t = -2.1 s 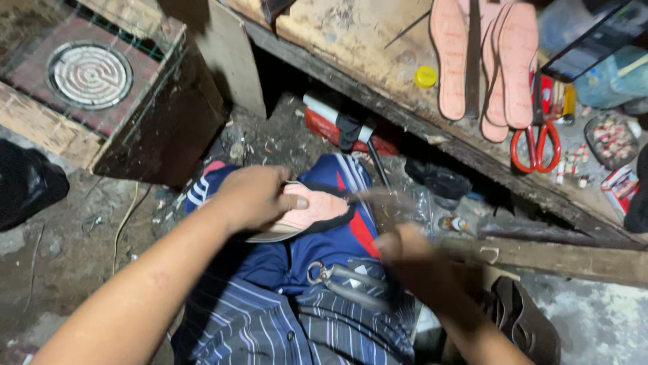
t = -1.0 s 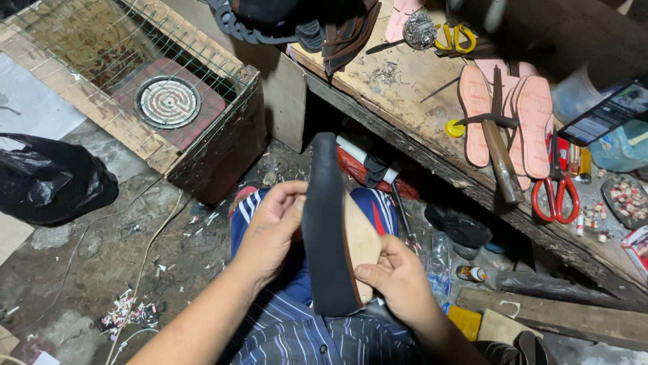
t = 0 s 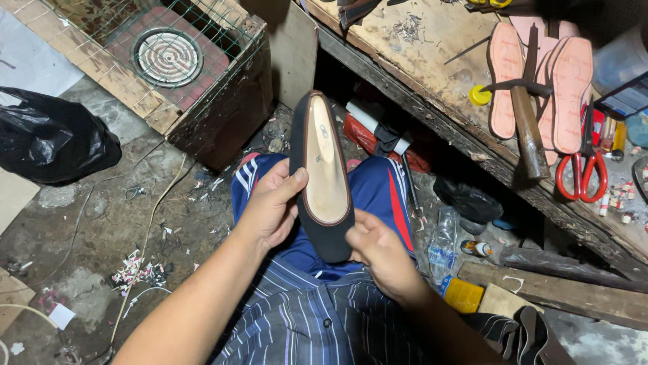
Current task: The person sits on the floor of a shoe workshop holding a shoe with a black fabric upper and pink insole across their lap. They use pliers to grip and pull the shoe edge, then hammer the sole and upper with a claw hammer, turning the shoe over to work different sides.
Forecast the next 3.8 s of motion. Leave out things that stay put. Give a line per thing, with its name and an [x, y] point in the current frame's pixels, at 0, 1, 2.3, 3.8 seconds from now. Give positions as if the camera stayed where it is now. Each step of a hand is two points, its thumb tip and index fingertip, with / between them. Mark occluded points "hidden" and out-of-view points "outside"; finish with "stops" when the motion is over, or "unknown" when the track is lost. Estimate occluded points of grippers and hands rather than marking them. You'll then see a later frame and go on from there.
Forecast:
black shoe with pink insole on a last: [322, 177] [315, 212] [326, 228] [280, 157]
left hand: [303, 171]/[314, 160] [321, 203]/[304, 189] [344, 223]/[342, 160] [294, 188]/[252, 101]
right hand: [351, 232]/[340, 214] [352, 184]/[349, 173] [350, 190]/[342, 180] [388, 287]/[390, 246]

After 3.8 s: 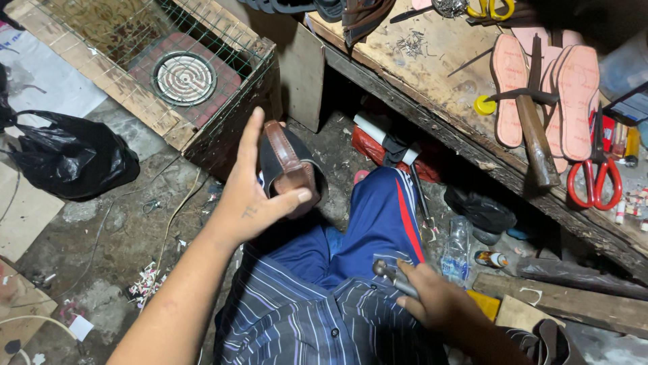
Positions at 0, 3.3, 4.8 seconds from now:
black shoe with pink insole on a last: [290, 170] [167, 87] [271, 184]
gray-handled metal pliers: [399, 280] hidden [313, 243]
left hand: [303, 200]/[263, 118] [164, 117]/[147, 113] [292, 210]/[261, 137]
right hand: [399, 298]/[399, 257] [412, 278]/[419, 262] [324, 272]/[317, 235]

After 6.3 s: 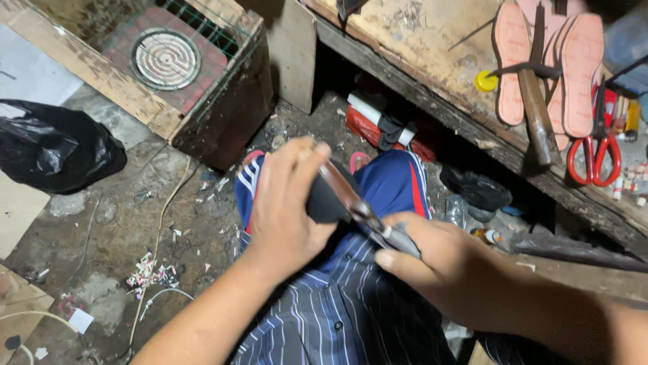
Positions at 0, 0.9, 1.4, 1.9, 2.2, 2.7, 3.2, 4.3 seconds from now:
black shoe with pink insole on a last: [328, 191] [292, 146] [292, 161] [314, 161] [332, 171] [304, 139] [286, 215] [302, 203]
gray-handled metal pliers: [385, 232] [339, 195] [343, 198] [356, 203] [378, 211] [340, 141] [407, 261] hidden
left hand: [339, 205]/[322, 146] [299, 169]/[285, 101] [304, 187]/[287, 116] [320, 187]/[307, 115] [335, 192]/[326, 121] [311, 128]/[291, 69] [288, 169]/[283, 136] [308, 197]/[289, 152]
right hand: [377, 250]/[373, 230] [339, 214]/[322, 207] [334, 220]/[331, 190] [352, 229]/[338, 187] [372, 228]/[368, 203] [342, 171]/[343, 149] [402, 273]/[395, 246] [400, 284]/[409, 262]

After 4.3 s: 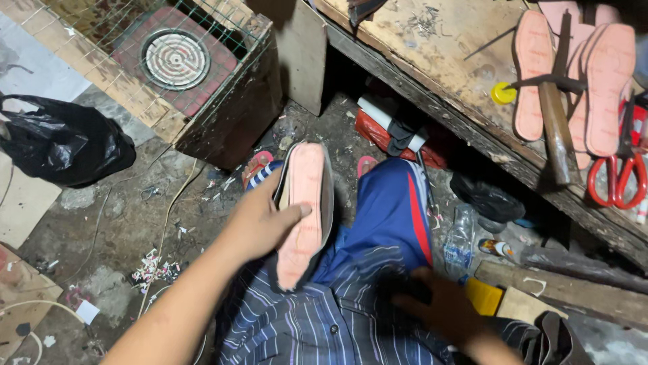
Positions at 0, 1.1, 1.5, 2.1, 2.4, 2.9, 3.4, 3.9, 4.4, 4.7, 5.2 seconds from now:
black shoe with pink insole on a last: [303, 215] [336, 201] [338, 190] [336, 193] [336, 192] [340, 194] [356, 170] [337, 197] [330, 195] [332, 193] [337, 191]
gray-handled metal pliers: hidden [386, 226] [375, 200] [373, 216] [383, 219] [368, 208] [400, 230] [335, 236] [329, 226] stops
left hand: [309, 210]/[292, 162] [350, 218]/[354, 190] [349, 191]/[342, 173] [358, 197]/[345, 173] [357, 191]/[342, 174] [350, 207]/[350, 167] [333, 174]/[313, 126] [294, 222]/[302, 195] [294, 217]/[301, 193] [294, 222]/[303, 193] [293, 216]/[303, 181]
right hand: [402, 300]/[413, 276] [380, 237]/[391, 221] [368, 207]/[384, 203] [373, 231]/[387, 224] [379, 233]/[394, 221] [368, 221]/[381, 213] [396, 246]/[381, 228] [329, 255]/[328, 217] [320, 235]/[330, 215] [329, 249]/[335, 228] [326, 246]/[334, 238]

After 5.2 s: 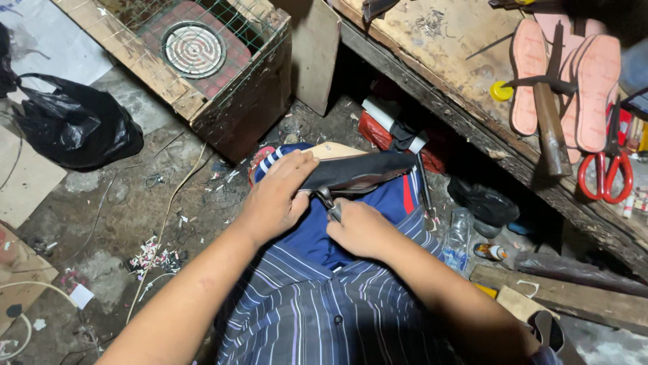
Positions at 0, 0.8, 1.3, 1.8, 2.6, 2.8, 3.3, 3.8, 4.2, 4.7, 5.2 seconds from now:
gray-handled metal pliers: [332, 208] [348, 206] [357, 210] [363, 206] [384, 197] [381, 200] [370, 203] [389, 201] [389, 193] [389, 194] [390, 243]
left hand: [301, 193]/[312, 159] [319, 186]/[323, 156] [316, 199]/[317, 166] [337, 187]/[340, 154] [338, 189]/[349, 157] [341, 191]/[353, 159] [347, 187]/[352, 156] [358, 189]/[360, 155] [365, 177]/[361, 153] [372, 176]/[361, 152] [376, 175]/[360, 159]
right hand: [330, 224]/[338, 218] [352, 222]/[357, 205] [356, 223]/[369, 219] [364, 218]/[370, 204] [377, 210]/[383, 189] [378, 210]/[390, 183] [374, 220]/[383, 210] [390, 215]/[398, 205] [388, 211]/[389, 191] [391, 211]/[395, 198] [393, 261]/[388, 222]

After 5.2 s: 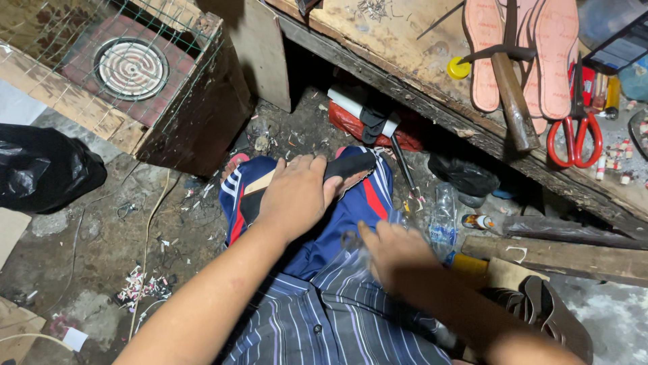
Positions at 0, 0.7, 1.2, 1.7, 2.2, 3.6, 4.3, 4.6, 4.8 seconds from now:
black shoe with pink insole on a last: [312, 180] [317, 182] [317, 184] [310, 184] [315, 183] [284, 192] stops
wooden-handled claw hammer: [510, 97] [509, 83] [377, 190] [365, 194] [323, 193] [496, 102] stops
gray-handled metal pliers: [362, 248] [378, 256] [378, 256] [378, 256] [378, 256] [360, 253] [311, 228] [300, 234] [294, 233]
left hand: [338, 179]/[322, 163] [311, 203]/[312, 166] [318, 195]/[320, 178] [294, 200]/[296, 173] [285, 201]/[290, 178] [246, 203]/[229, 175] [279, 233]/[267, 188] [273, 236]/[267, 200] [272, 236]/[270, 198]
right hand: [371, 263]/[361, 223] [493, 128]/[508, 113] [385, 208]/[394, 204] [364, 213]/[380, 202] [339, 218]/[352, 208] [360, 269]/[351, 246] [323, 245]/[315, 207] [301, 240]/[297, 215] [307, 245]/[304, 217]

